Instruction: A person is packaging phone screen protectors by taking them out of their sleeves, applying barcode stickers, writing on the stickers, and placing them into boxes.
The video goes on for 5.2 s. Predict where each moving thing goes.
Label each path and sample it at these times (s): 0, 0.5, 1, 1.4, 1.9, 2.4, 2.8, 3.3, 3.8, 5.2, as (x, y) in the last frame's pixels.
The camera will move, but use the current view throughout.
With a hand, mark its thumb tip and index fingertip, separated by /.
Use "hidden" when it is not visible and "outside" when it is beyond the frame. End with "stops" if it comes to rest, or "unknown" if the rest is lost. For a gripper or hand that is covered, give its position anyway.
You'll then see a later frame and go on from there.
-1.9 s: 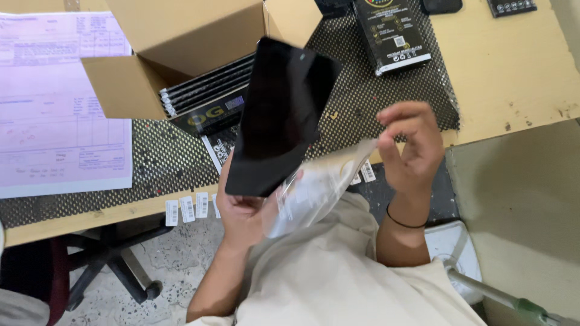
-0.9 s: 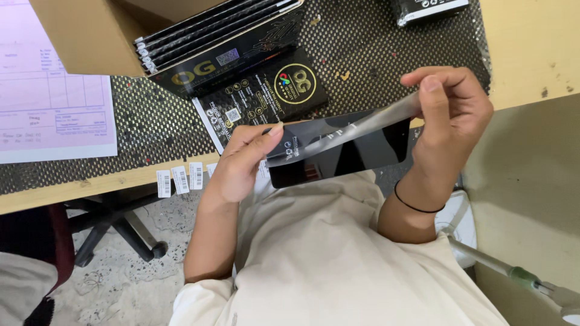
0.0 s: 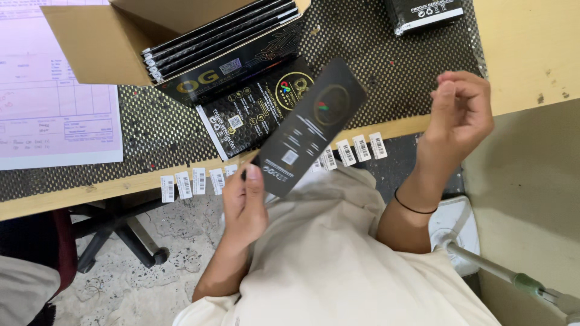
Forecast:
phone screen panel with orange flex cable: (308, 129) (317, 116) (330, 135) (391, 201) (322, 147) (311, 112) (309, 97) (306, 92) (350, 72) (364, 61)
left hand: (254, 176)/(267, 198) (276, 177)/(291, 148) (274, 174)/(296, 155) (324, 189)/(351, 191) (291, 178)/(307, 169) (328, 210)/(324, 216) (302, 198)/(322, 209) (310, 201)/(314, 184) (303, 191)/(321, 181) (355, 214)/(360, 212)
right hand: (446, 89)/(434, 98) (311, 166)/(300, 165) (406, 117)/(384, 103) (454, 182)/(453, 187) (340, 176)/(356, 181) (339, 154)/(335, 164) (328, 137)/(322, 144) (321, 139)/(315, 146) (355, 114)/(345, 122) (375, 87)/(383, 126)

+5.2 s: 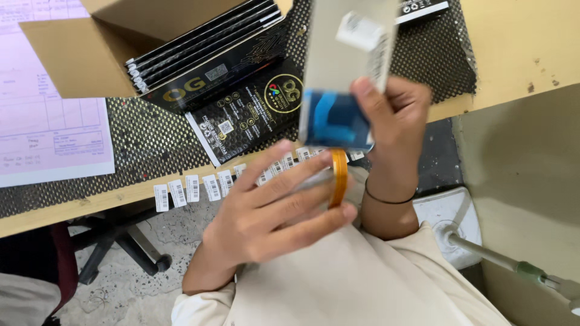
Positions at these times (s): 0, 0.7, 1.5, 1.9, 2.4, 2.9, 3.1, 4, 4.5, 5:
phone screen panel with orange flex cable: (346, 59) (290, 126) (243, 138) (281, 144) (312, 147) (332, 158) (341, 156) (431, 91) hidden hidden
black OG sleeve: (246, 113) (246, 113) (246, 113) (246, 113) (246, 113) (246, 113) (246, 113) (287, 144) (281, 131) outside
white barcode sticker: (376, 140) (376, 140) (376, 140) (424, 156) (323, 151) (333, 171) (337, 168) (438, 96) hidden hidden
left hand: (346, 214)/(349, 212) (307, 222)/(312, 177) (241, 172)/(222, 137) (288, 173)/(280, 152) (315, 187)/(303, 169) (325, 199)/(316, 179) (324, 196)/(328, 166) (334, 174)/(299, 112) (327, 164)/(307, 101) (176, 32)/outside
right hand: (360, 84)/(371, 123) (319, 141)/(313, 156) (356, 180)/(365, 139) (391, 155)/(413, 171) (310, 165)/(327, 145) (307, 186)/(336, 119) (342, 167)/(356, 114) (453, 107)/(512, 93) (343, 143)/(358, 123) (386, 57)/(413, 4)

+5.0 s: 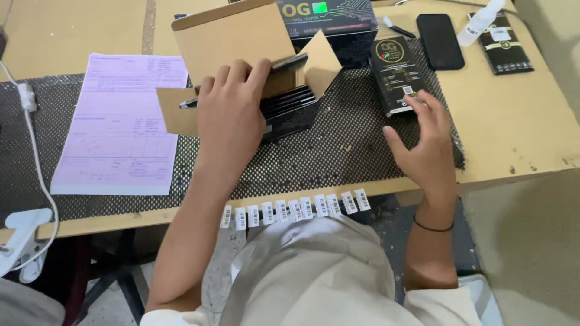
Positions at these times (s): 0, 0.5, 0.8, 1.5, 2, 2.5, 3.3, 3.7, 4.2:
black OG sleeve: (249, 80) (266, 98) (266, 98) (266, 98) (266, 98) (266, 98) hidden hidden hidden
phone screen panel with orange flex cable: hidden hidden hidden hidden (425, 165) (352, 180) (270, 143) (287, 149) (302, 165)
black OG sleeve: (399, 74) (412, 83) (333, 166) (322, 179) (298, 164) (291, 161) stops
left hand: (250, 104)/(271, 77) (318, 156)/(309, 134) (332, 219)/(321, 134) (319, 190)/(348, 176) (324, 215)/(314, 162) (315, 210)/(320, 197) (290, 218)/(263, 203) (300, 225)/(277, 206) (310, 223)/(278, 195)
right hand: (389, 134)/(407, 103) (427, 136)/(417, 116) (357, 218)/(352, 204) (367, 201)/(363, 190) (485, 169)/(483, 159) (428, 168)/(408, 160) (363, 233)/(381, 227) (413, 209)/(412, 205) (406, 220)/(406, 213)

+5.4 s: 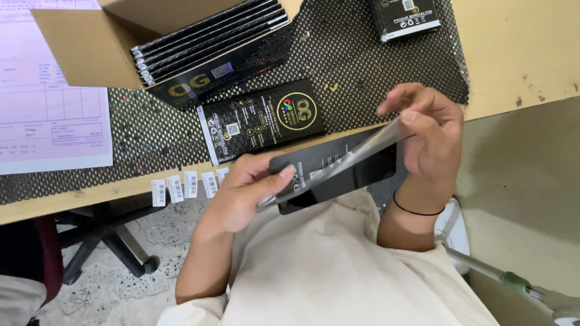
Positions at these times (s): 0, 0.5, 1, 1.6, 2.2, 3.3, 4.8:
phone screen panel with orange flex cable: (335, 170) (329, 169) (321, 140) (317, 118) (312, 125) (309, 145) (316, 91)
left hand: (293, 181)/(313, 173) (274, 149)/(272, 174) (271, 169)/(291, 166) (258, 169)/(278, 143) (266, 182)/(281, 156) (282, 175)/(305, 161) (312, 197)/(322, 197)
right hand: (407, 120)/(413, 128) (427, 128)/(430, 137) (424, 148)/(423, 151) (333, 163)/(326, 161) (355, 107)/(347, 107) (327, 172)/(335, 171) (340, 131)/(330, 129)

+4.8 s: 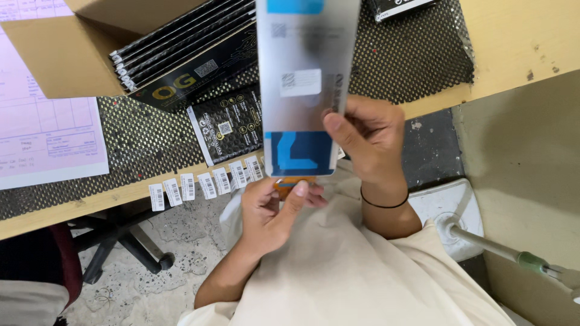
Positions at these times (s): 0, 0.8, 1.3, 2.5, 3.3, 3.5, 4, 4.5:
phone screen panel with orange flex cable: (304, 81) (338, 51) (330, 54) (308, 109) (259, 129) (292, 136) (284, 133) (327, 138)
white barcode sticker: (347, 141) (347, 141) (347, 141) hidden (392, 140) (345, 157) (292, 161) (315, 157)
left hand: (308, 193)/(318, 192) (321, 242)/(329, 229) (336, 270)/(341, 240) (258, 232)/(241, 160) (254, 169)/(255, 150) (292, 172)/(286, 158) (306, 182)/(285, 157) (308, 181)/(309, 148)
right hand: (332, 122)/(322, 121) (364, 63)/(359, 90) (360, 66)/(361, 97) (324, 154)/(318, 157) (369, 141)/(393, 152) (336, 192)/(363, 170) (304, 160)/(342, 118) (330, 151)/(335, 121)

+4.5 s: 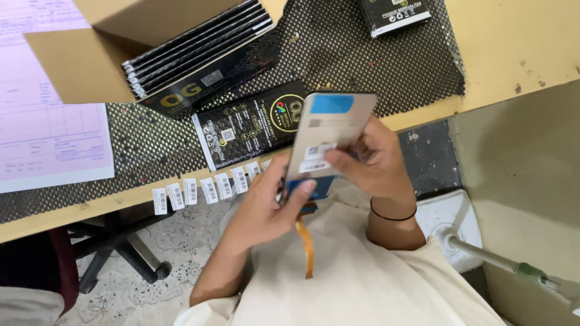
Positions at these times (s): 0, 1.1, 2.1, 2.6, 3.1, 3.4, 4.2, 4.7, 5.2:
phone screen panel with orange flex cable: (326, 147) (362, 102) hidden hidden hidden hidden hidden hidden hidden
black OG sleeve: (252, 125) (287, 140) outside (193, 15) (189, 34) stops
black OG sleeve: (395, 15) (395, 15) (395, 15) (395, 15) outside (396, 55) (268, 145) (259, 120) (242, 127)
phone screen panel with printed film: hidden hidden hidden hidden hidden hidden hidden (394, 66) (313, 124)
left hand: (308, 188)/(309, 156) (324, 161)/(285, 109) outside (196, 49)/(217, 24) (285, 136)/(279, 100) (311, 170)/(276, 77) (299, 140)/(317, 131) (305, 156)/(278, 106) (285, 171)/(290, 156)
right hand: (329, 160)/(334, 131) (361, 144)/(410, 105) (357, 108)/(351, 99) (352, 96)/(350, 81) (384, 63)/(389, 20) (392, 126)/(403, 112) (340, 155)/(346, 137) (475, 69)/(451, 87) (387, 99)/(364, 114)

